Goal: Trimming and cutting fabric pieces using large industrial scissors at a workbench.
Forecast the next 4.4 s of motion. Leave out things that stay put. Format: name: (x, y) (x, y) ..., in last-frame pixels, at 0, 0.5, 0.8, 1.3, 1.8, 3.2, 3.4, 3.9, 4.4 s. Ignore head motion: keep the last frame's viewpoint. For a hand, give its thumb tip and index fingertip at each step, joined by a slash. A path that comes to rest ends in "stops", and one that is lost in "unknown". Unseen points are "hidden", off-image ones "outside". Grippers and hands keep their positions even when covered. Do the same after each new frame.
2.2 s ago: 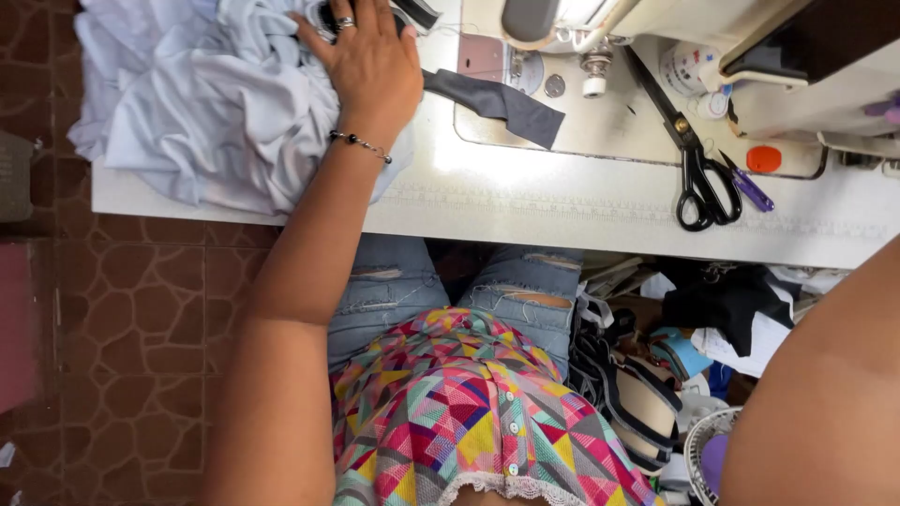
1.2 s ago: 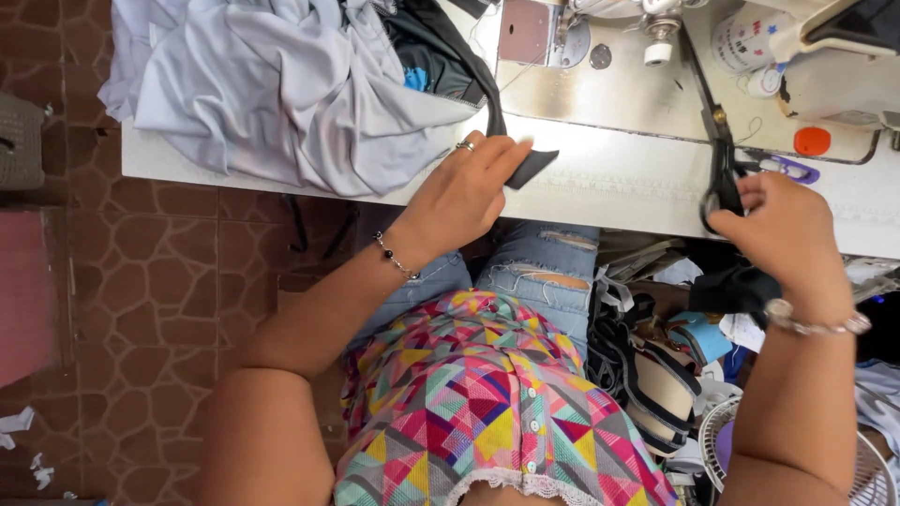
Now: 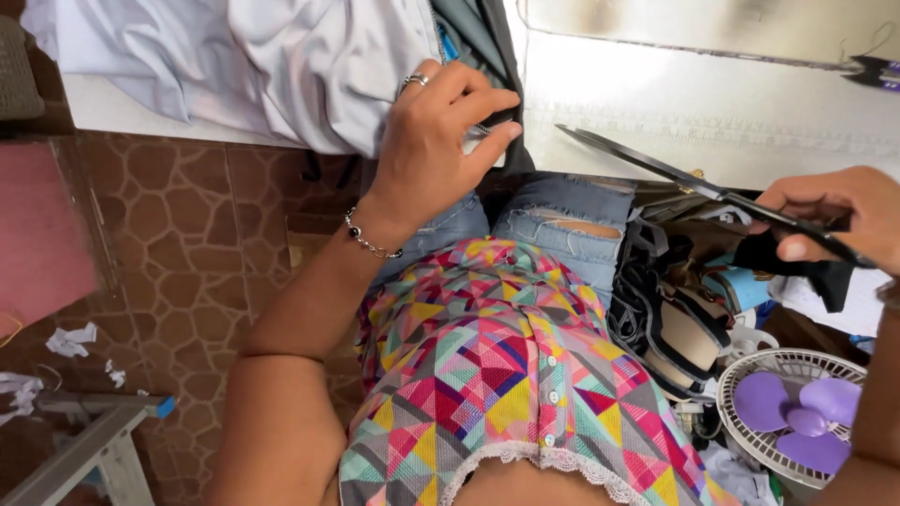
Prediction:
large black-handled scissors: (710, 191) (698, 136) (687, 127) (691, 218) (568, 226) (598, 253) (591, 254) (574, 251) (552, 216)
pale grey garment with black trim: (288, 59) (298, 73) (302, 70) (287, 61) (297, 68) (289, 34) (284, 35) (311, 57) (305, 73)
left hand: (517, 124)/(513, 100) (538, 160)/(516, 102) (536, 160)/(516, 102) (490, 136)/(513, 107) (517, 147)/(518, 144) (490, 106)/(494, 94) (489, 101)/(496, 92) (521, 155)/(530, 157) (524, 156)/(534, 159)
right hand: (764, 246)/(753, 235) (777, 195)/(754, 167) (750, 188)/(750, 162) (721, 294)/(736, 279) (575, 292)/(582, 312) (616, 328)/(596, 331) (607, 327)/(592, 331) (586, 318)/(570, 328) (555, 285)/(565, 315)

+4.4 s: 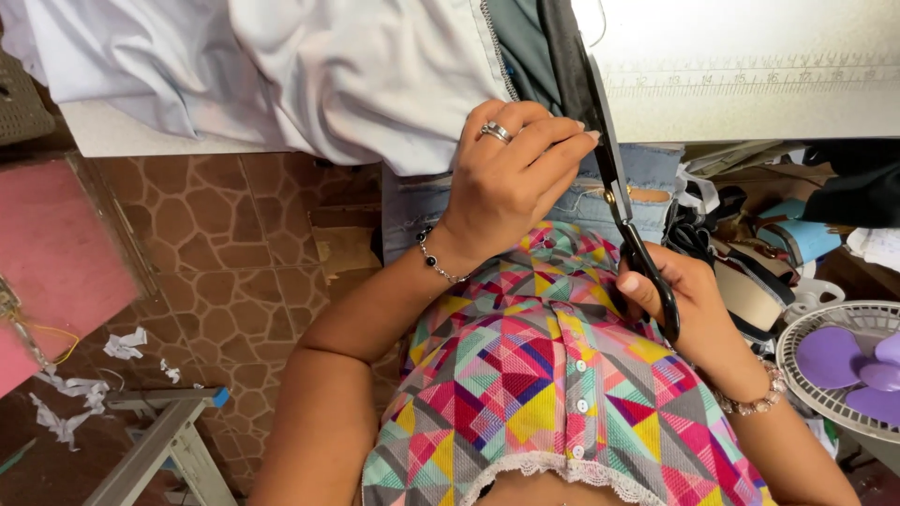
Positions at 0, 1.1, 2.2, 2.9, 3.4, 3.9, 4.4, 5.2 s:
large black-handled scissors: (617, 204) (605, 186) (609, 192) (613, 187) (619, 180) (607, 188) (617, 180) (634, 182)
pale grey garment with black trim: (323, 73) (289, 28) (293, 21) (265, 21) outside outside outside outside
left hand: (579, 137)/(592, 140) (579, 106)/(600, 73) (589, 133)/(583, 122) outside outside (598, 60)/(624, 27) (572, 76)/outside (575, 115)/(576, 23)
right hand: (618, 274)/(628, 302) (615, 253)/(614, 291) (614, 261)/(599, 289) (623, 252)/(619, 292) (643, 272)/(579, 235) (642, 292)/(581, 249) (641, 278)/(613, 252) (636, 268)/(672, 267)

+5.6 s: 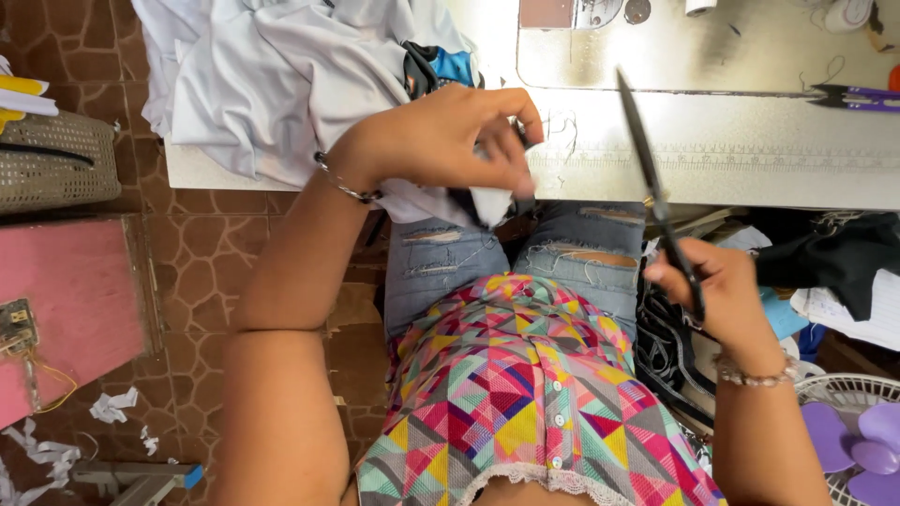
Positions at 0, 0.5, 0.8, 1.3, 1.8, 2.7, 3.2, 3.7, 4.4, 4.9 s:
large black-handled scissors: (657, 204) (725, 116) (741, 55) (744, 49) (744, 49) (744, 49) (744, 49) (744, 49) (742, 105) (655, 281)
pale grey garment with black trim: (316, 82) (321, 94) (321, 94) (321, 94) (295, 96) (307, 102) (383, 115) (386, 117) (360, 120) (356, 129)
left hand: (532, 173)/(529, 139) (571, 244)/(607, 200) (520, 316)/(570, 260) (526, 46)/(577, 12) (411, 10)/outside (485, 146)/(481, 144) (363, 65)/(365, 55) (425, 9)/(443, 19) (559, 187)/(562, 176) (561, 179)/(561, 167)
right hand: (645, 270)/(665, 286) (694, 172)/(724, 223) (710, 138)/(758, 120) (601, 10)/(600, 7) (553, 53)/(547, 63) (530, 149)/(537, 147) (671, 202)/(651, 201) (558, 187)/(574, 137) (737, 146)/(758, 111) (691, 364)/(681, 364)

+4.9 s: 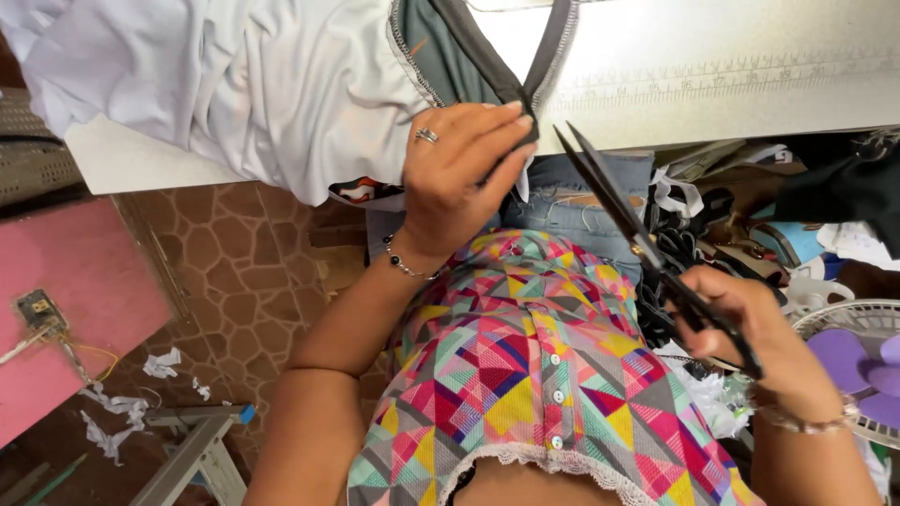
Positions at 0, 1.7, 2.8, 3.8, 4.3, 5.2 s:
large black-handled scissors: (650, 253) (679, 238) (602, 239) (672, 238) (621, 220) (604, 193)
pale grey garment with black trim: (288, 91) (263, 88) (309, 95) (323, 78) (328, 80) (331, 78)
left hand: (531, 140)/(529, 127) (476, 9)/outside (508, 90)/(532, 43) (561, 137)/(564, 130) (573, 158)/(577, 157) (567, 154)/(576, 152)
right hand: (691, 339)/(682, 332) (713, 309)/(739, 311) (644, 304)/(612, 313) (696, 307)/(672, 325) (637, 293)/(616, 302) (606, 274)/(633, 304)

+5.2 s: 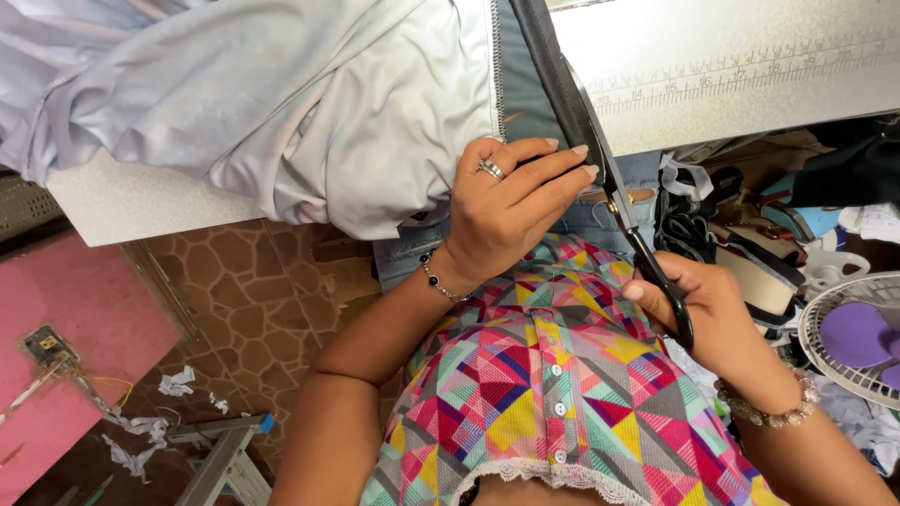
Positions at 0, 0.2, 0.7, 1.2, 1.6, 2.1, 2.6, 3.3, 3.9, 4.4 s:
large black-handled scissors: (622, 211) (622, 214) (607, 208) (622, 220) (601, 193) (610, 195) (606, 190) (598, 181) (693, 177) (650, 173)
pale grey garment with black trim: (323, 112) (320, 105) (309, 87) (269, 82) (272, 85) (272, 93) (276, 90) (272, 93) (250, 101) (260, 145)
left hand: (581, 176)/(591, 173) (587, 187)/(594, 187) (585, 202)/(598, 199) (548, 103)/(518, 20) (549, 102)/(512, 18) (550, 104)/(511, 18) (550, 104)/(510, 19) (554, 139)/(515, 57) (507, 100)/(504, 75) (456, 247)/(419, 170)
right hand: (626, 288)/(656, 315) (636, 284)/(649, 315) (609, 267)/(623, 299) (643, 283)/(648, 316) (595, 270)/(640, 286) (608, 269)/(650, 289) (601, 261)/(651, 290) (594, 252)/(644, 281) (716, 270)/(733, 271) (712, 241)/(720, 214)

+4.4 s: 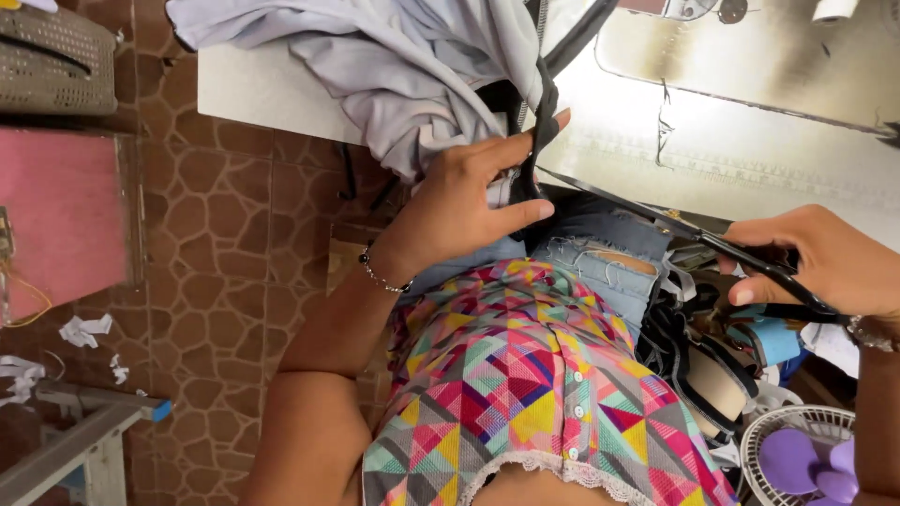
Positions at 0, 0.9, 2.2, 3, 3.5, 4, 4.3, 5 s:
large black-handled scissors: (682, 229) (692, 236) hidden (761, 131) (752, 166) (670, 91) (703, 141) (578, 237)
pale grey garment with black trim: (422, 70) (423, 87) outside (390, 417) stops
pale grey garment with black trim: hidden hidden (540, 109) (540, 109) (478, 19) (445, 5) (484, 60) (497, 85)
left hand: (545, 205)/(543, 133) (529, 204)/(562, 117) (112, 438)/(74, 432) (455, 196)/(457, 202) (525, 135)/(536, 129) (411, 159)/(396, 151) (437, 218)/(434, 209) (444, 186)/(441, 177)
right hand: (723, 292)/(728, 279) (716, 292)/(737, 283) (694, 195)/(716, 190) (743, 192)/(770, 202) (732, 240)/(752, 235) (655, 143)/(690, 168) (697, 207)/(724, 200) (603, 290)/(657, 274)

